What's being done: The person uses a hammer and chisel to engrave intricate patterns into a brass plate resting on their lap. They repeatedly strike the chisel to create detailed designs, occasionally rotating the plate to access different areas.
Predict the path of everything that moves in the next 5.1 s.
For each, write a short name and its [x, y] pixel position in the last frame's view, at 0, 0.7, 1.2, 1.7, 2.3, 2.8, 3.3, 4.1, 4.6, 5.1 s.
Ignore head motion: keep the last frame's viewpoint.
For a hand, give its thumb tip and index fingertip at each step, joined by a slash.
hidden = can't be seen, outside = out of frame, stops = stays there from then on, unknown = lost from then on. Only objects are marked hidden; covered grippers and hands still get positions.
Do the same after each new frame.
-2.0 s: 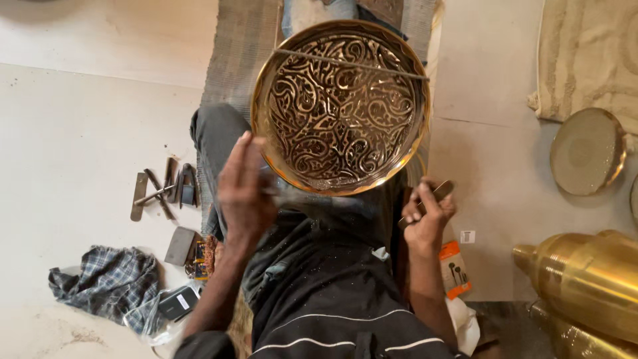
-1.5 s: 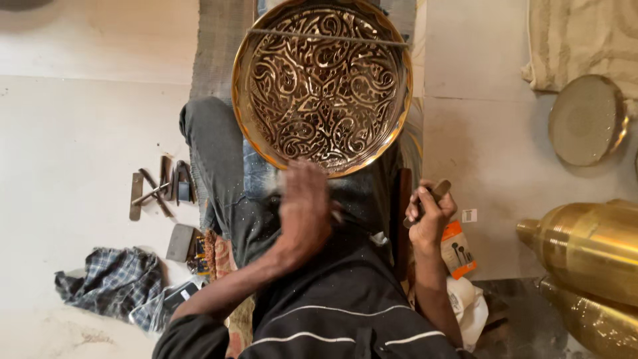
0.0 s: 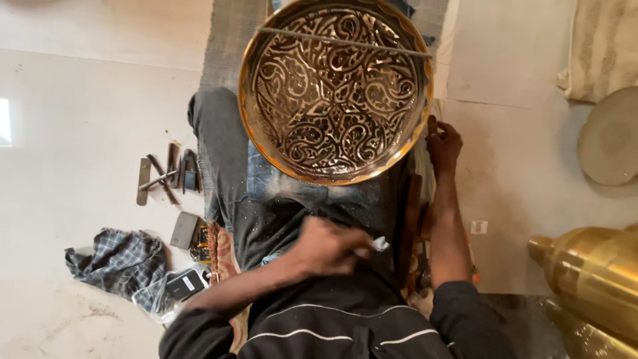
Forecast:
small steel chisel: [363, 252] [213, 172] [288, 141] [323, 139] [326, 144] [323, 154] [343, 145] [360, 158] [361, 163] [336, 137]
wooden mallet stick: [410, 227] [410, 208] [434, 199] [458, 170] [358, 136] [335, 135] [382, 130] [417, 216] [439, 226] [391, 142]
left hand: [348, 249]/[362, 238] [226, 163]/[208, 168] [301, 154]/[282, 127] [319, 156]/[326, 127] [318, 162]/[323, 133] [319, 165]/[321, 137] [329, 163]/[345, 141] [347, 158]/[378, 156] [343, 155]/[374, 158] [327, 156]/[337, 127]
right hand: [429, 117]/[430, 110] [395, 190]/[420, 168] [407, 198]/[432, 189] [412, 198]/[418, 188] [397, 163]/[404, 147] [399, 153]/[404, 136] [410, 163]/[422, 147] [396, 220]/[405, 219] [401, 209]/[406, 209] [439, 162]/[455, 149]

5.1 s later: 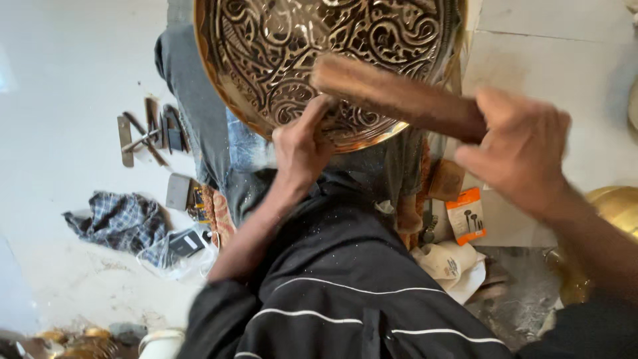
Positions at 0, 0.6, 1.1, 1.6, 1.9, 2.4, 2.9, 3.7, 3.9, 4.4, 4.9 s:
small steel chisel: [328, 108] [315, 105] [308, 118] [339, 114] [353, 129] [352, 133] [340, 105] [298, 101] [300, 101] [335, 115] [315, 100]
wooden mallet stick: [404, 98] [383, 91] [356, 92] [398, 110] [405, 162] [422, 182] [407, 138] [343, 78] [342, 65] [416, 145] [372, 103]
left hand: [317, 131]/[329, 95] [302, 127]/[311, 92] [301, 124]/[312, 100] [320, 125]/[346, 106] [325, 123]/[365, 121] [335, 125]/[374, 127] [314, 129]/[339, 96] [286, 117]/[295, 93] [286, 122]/[297, 93] [303, 120]/[353, 105] [298, 134]/[314, 93]
right hand: [466, 142]/[491, 125] [404, 146]/[413, 94] [432, 134]/[395, 89] [434, 164]/[437, 126] [408, 197]/[424, 167] [398, 197]/[416, 178] [433, 189]/[436, 140] [396, 132]/[384, 72] [412, 121]/[398, 63] [404, 179]/[421, 153] [420, 156]/[416, 108]

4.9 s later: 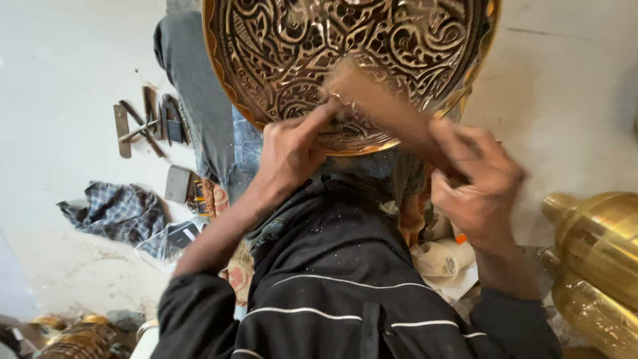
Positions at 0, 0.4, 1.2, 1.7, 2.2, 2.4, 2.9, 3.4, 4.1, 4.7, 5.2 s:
small steel chisel: [333, 111] [317, 108] [341, 114] [367, 141] [362, 136] [353, 115] [313, 103] [369, 103] [362, 128] [374, 136] [375, 139]
wooden mallet stick: [397, 120] [376, 104] [401, 119] [438, 191] [404, 168] [407, 141] [393, 101] [480, 122] [409, 144] [413, 156] [417, 154]
left hand: [314, 144]/[333, 104] [308, 128]/[318, 96] [322, 133]/[352, 106] [344, 138]/[389, 135] [337, 129]/[380, 119] [338, 132]/[360, 104] [311, 124]/[320, 93] [338, 116]/[377, 88] [345, 143]/[377, 113] [334, 134]/[391, 126] [331, 139]/[387, 132]
right hand: [444, 177]/[445, 129] [414, 157]/[414, 110] [433, 167]/[445, 130] [411, 209]/[427, 196] [407, 198]/[425, 174] [431, 193]/[441, 152] [398, 155]/[420, 109] [415, 161]/[424, 155] [426, 177]/[436, 170] [418, 181]/[427, 174] [412, 187]/[421, 179]

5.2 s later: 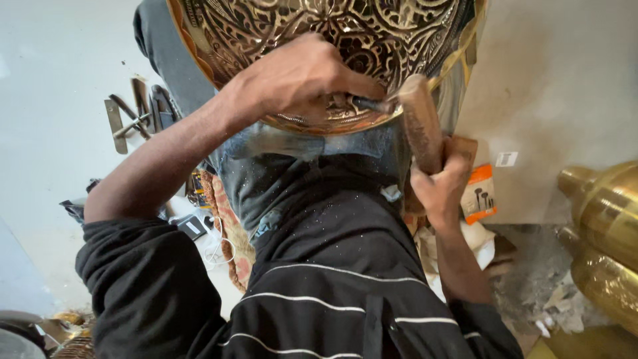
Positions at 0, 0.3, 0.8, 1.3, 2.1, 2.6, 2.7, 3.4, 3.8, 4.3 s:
small steel chisel: [369, 104] [369, 101] [363, 104] [364, 104] [362, 107] [361, 107] [361, 105] [338, 65] [333, 44] [346, 82]
wooden mallet stick: [422, 125] [504, 157] [452, 157] [496, 158] [418, 129] [422, 134] [445, 155] [487, 163] [464, 122] [453, 118]
left hand: [319, 107]/[382, 94] [318, 102]/[382, 85] [318, 99]/[382, 90] [317, 102]/[377, 91] [322, 103]/[380, 92] [318, 104]/[378, 90] [317, 103]/[375, 90] [317, 81]/[349, 50] [310, 68]/[328, 19] [301, 101]/[342, 65]
right hand: [417, 162]/[427, 153] [424, 152]/[442, 155] [422, 144]/[424, 152] [427, 149]/[440, 156] [424, 159]/[433, 149] [414, 144]/[421, 157] [415, 145]/[417, 151] [413, 163]/[427, 162] [390, 157]/[399, 157] [398, 141]/[412, 143]

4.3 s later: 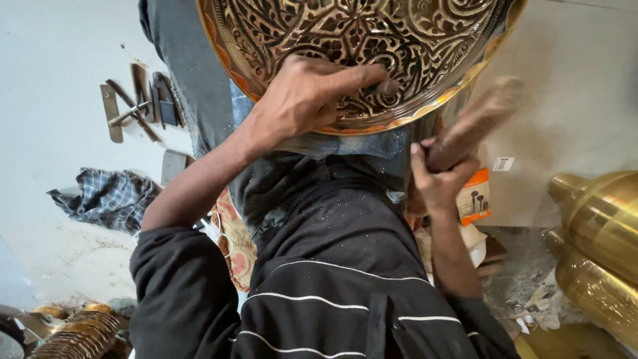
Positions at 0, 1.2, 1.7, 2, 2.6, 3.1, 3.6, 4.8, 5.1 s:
small steel chisel: [382, 87] [387, 120] [386, 126] [391, 113] [347, 38] [383, 91] [385, 94] [380, 120] [379, 119]
wooden mallet stick: [473, 126] [423, 152] [450, 182] [447, 149] [459, 112] [447, 134] [491, 134] [436, 134] [489, 176]
left hand: [332, 102]/[383, 71] [356, 106]/[394, 114] [360, 100]/[406, 123] [356, 105]/[402, 97] [330, 69]/[339, 47] [341, 87]/[396, 76] [335, 91]/[400, 81] [359, 106]/[389, 123] [351, 101]/[393, 118]
right hand: [416, 145]/[430, 148] [411, 167]/[425, 162] [423, 152]/[431, 158] [426, 147]/[436, 168] [416, 136]/[429, 140] [413, 151]/[423, 153] [427, 135]/[436, 142] [427, 126]/[441, 131] [437, 126]/[448, 136]

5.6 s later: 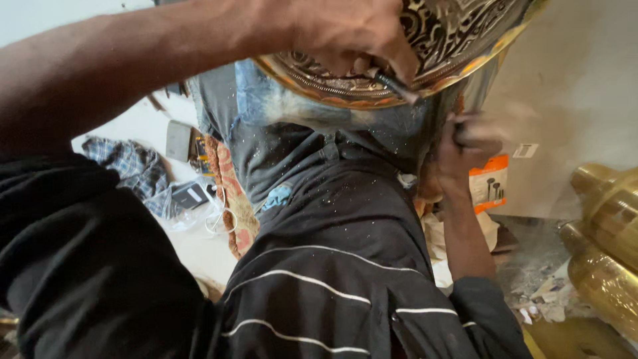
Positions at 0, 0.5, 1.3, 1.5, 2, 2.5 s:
wooden mallet stick: [493, 130] [462, 137] [465, 142] [490, 169] [451, 120] [449, 122]
left hand: [371, 70]/[424, 95] [364, 71]/[423, 89] [354, 70]/[414, 89] [355, 71]/[404, 88] [356, 68]/[415, 83] [343, 63]/[410, 74]
right hand: [451, 110]/[457, 117] [447, 111]/[455, 116] [443, 120]/[455, 123] [451, 118]/[462, 127] [441, 133]/[465, 122] [446, 127]/[464, 121]

